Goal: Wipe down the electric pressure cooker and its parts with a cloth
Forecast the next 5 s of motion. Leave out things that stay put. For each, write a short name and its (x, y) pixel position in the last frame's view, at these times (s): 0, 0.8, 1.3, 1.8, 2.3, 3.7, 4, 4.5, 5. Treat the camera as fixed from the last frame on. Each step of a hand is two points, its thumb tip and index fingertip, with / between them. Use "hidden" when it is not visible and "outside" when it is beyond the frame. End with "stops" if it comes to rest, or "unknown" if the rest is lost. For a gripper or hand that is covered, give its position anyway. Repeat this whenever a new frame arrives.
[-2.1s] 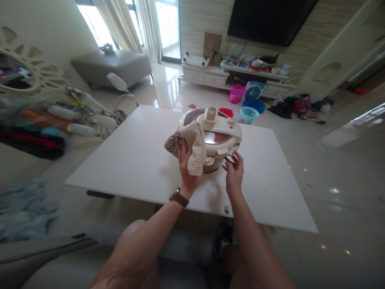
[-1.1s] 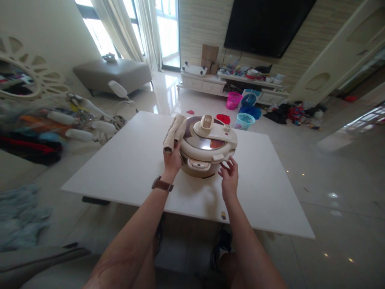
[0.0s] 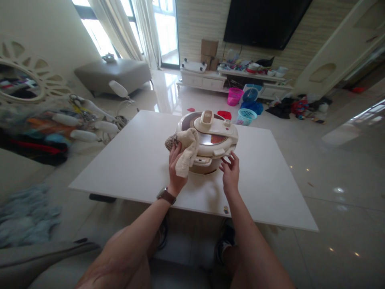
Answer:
beige patterned cloth: (185, 148) (167, 150) (181, 163) (196, 140) (202, 146) (220, 176) (261, 154) (228, 133) (228, 145)
left hand: (189, 161)/(188, 148) (171, 149)/(170, 147) (185, 162)/(181, 157) (198, 152)/(195, 139) (202, 157)/(204, 145) (191, 169)/(199, 175) (185, 162)/(183, 160) (179, 157)/(181, 155) (179, 156)/(180, 154)
right hand: (223, 163)/(230, 152) (221, 165)/(230, 152) (220, 165)/(230, 152) (220, 165)/(230, 152) (221, 165)/(229, 152) (242, 181)/(230, 171) (259, 166)/(259, 162) (222, 150)/(220, 137) (212, 126)/(215, 127)

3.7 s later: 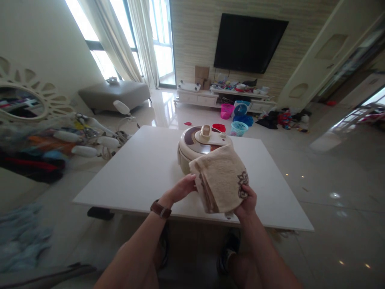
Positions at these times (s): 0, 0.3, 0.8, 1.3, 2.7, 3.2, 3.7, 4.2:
beige patterned cloth: (220, 180) (252, 159) (224, 143) (225, 154) (211, 156) (216, 160) (223, 171) (223, 172)
left hand: (196, 175)/(203, 180) (189, 170)/(187, 168) (184, 166)/(185, 164) (183, 165)/(184, 163) (185, 165)/(187, 163) (184, 163)/(181, 158) (179, 154)/(177, 150) unknown
right hand: (240, 183)/(228, 176) (252, 169)/(251, 166) (220, 158)/(218, 147) (210, 138)/(213, 139) (206, 179)/(202, 165) (208, 180)/(212, 168) (221, 172)/(220, 170) (220, 173)/(219, 169)

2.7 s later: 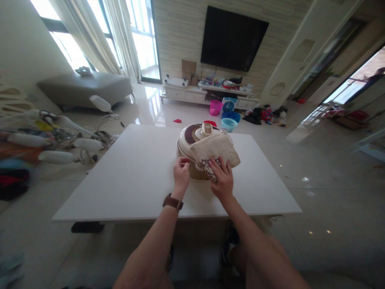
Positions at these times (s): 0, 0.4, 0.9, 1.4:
beige patterned cloth: (215, 153) (219, 158) (223, 168) (224, 169)
left hand: (187, 164)/(189, 163) (186, 162)/(182, 158) (178, 153)/(175, 149) unknown
right hand: (211, 177)/(207, 164) (213, 177)/(215, 165) (222, 169)/(220, 167) (222, 169)/(219, 166)

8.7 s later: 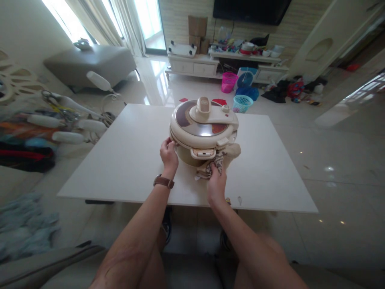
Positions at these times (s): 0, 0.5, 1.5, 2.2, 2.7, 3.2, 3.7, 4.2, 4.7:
beige patterned cloth: (217, 162) (201, 171) (181, 170) (184, 174) (220, 167) (227, 156) (228, 156) (229, 154) (211, 168)
right hand: (215, 162)/(214, 157) (208, 168)/(208, 165) (186, 168)/(187, 164) (193, 170)/(192, 166) (227, 164)/(227, 160) (225, 156)/(223, 151) (223, 157)/(224, 150) (223, 156)/(223, 149) (202, 169)/(201, 162)

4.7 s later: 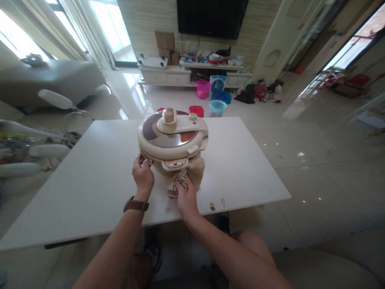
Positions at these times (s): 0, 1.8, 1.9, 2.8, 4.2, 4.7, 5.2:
beige patterned cloth: (188, 177) (194, 173) (193, 175) hidden (202, 162) stops
right hand: (178, 180)/(177, 172) (189, 174)/(190, 167) (187, 175)/(189, 168) unknown

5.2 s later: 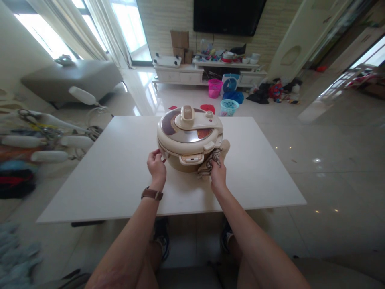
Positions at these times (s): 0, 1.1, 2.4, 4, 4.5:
beige patterned cloth: (214, 159) (187, 177) (155, 133) (161, 142) (156, 163)
left hand: (160, 154)/(161, 151) (151, 160)/(153, 157) (181, 154)/(179, 144) (176, 160)/(174, 151) (167, 161)/(168, 158)
right hand: (211, 161)/(211, 155) (187, 178)/(188, 171) (221, 177)/(218, 175) (221, 156)/(217, 152) (212, 154)/(212, 144)

